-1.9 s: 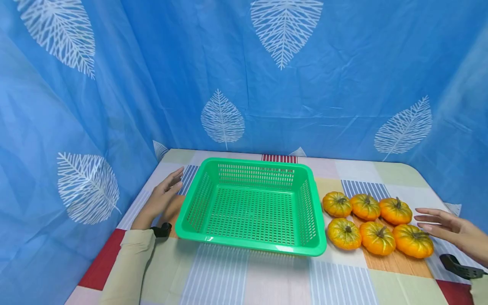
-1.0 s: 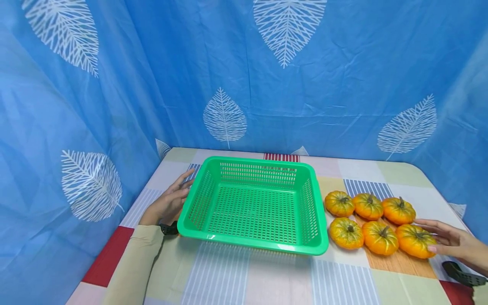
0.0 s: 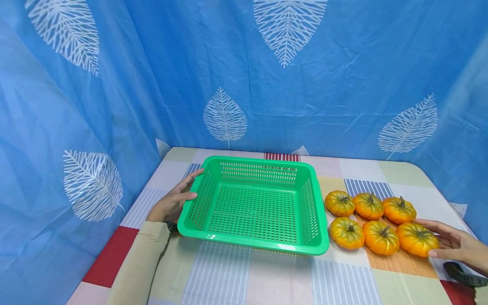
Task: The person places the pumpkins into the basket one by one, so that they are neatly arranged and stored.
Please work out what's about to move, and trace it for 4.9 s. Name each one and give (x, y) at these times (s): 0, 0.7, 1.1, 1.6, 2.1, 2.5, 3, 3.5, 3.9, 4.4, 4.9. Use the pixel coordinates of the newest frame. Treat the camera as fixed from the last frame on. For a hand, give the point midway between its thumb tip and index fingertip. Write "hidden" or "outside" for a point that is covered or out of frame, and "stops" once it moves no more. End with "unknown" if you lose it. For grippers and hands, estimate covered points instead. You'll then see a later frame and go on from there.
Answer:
small orange pumpkin: (417, 240) (422, 236) (421, 229) (415, 219) (398, 210) (385, 205) (372, 201) (359, 195) (346, 192) (333, 190) (321, 189)
right hand: (423, 234) (426, 233) (426, 228) (420, 217) (402, 205) (390, 200) (377, 196) (364, 191) (352, 188) (338, 189) (326, 187)

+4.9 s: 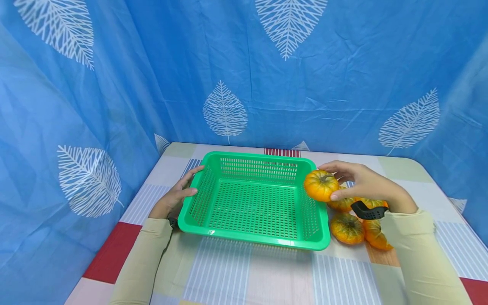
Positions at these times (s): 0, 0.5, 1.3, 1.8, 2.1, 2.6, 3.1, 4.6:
small orange pumpkin: (322, 186) (307, 182) (283, 181) (271, 180) (263, 179) (252, 177) (242, 175) (230, 183)
right hand: (327, 184) (311, 180) (287, 178) (274, 177) (266, 176) (254, 175) (244, 172) (232, 180)

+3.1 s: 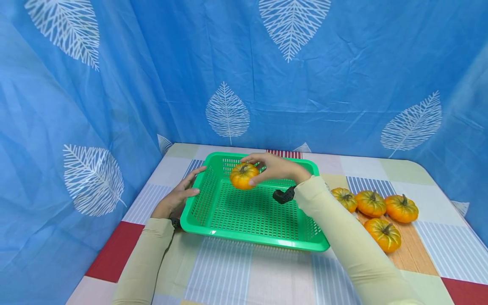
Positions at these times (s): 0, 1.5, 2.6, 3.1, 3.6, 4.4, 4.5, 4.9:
small orange pumpkin: (244, 176) (232, 184) (226, 183) stops
right hand: (246, 173) (234, 181) (229, 181) (232, 178) (236, 174) (235, 163) stops

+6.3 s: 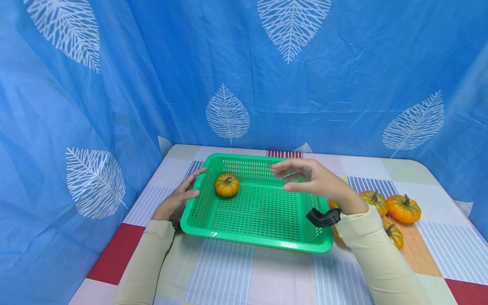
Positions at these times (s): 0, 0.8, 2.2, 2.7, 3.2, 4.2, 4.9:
right hand: (279, 179) (302, 188) (342, 193) (358, 196) (372, 202) (387, 218) (385, 228)

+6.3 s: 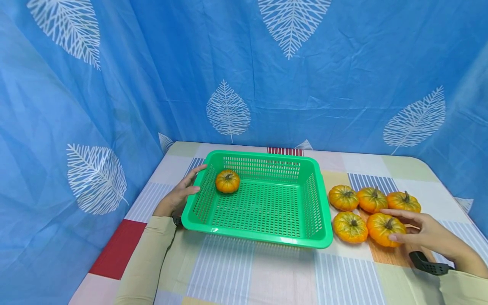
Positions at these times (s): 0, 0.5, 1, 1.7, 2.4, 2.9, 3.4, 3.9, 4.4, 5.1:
small orange pumpkin: (386, 230) (385, 222) (377, 213) (360, 202) (343, 196) (331, 188) (318, 180) (304, 178) (289, 175) (273, 173)
right hand: (387, 224) (387, 216) (381, 207) (363, 197) (347, 191) (334, 183) (320, 175) (306, 173) (292, 170) (274, 168)

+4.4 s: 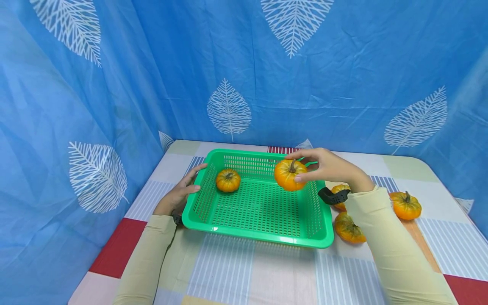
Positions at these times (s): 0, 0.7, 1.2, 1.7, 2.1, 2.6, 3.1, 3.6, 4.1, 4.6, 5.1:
small orange pumpkin: (291, 175) (274, 173) (265, 173) (259, 174) (256, 177) (254, 182) stops
right hand: (293, 169) (275, 167) (265, 169) (259, 170) (254, 173) (252, 178) (252, 181) (251, 180) (254, 178) (258, 175) (260, 171)

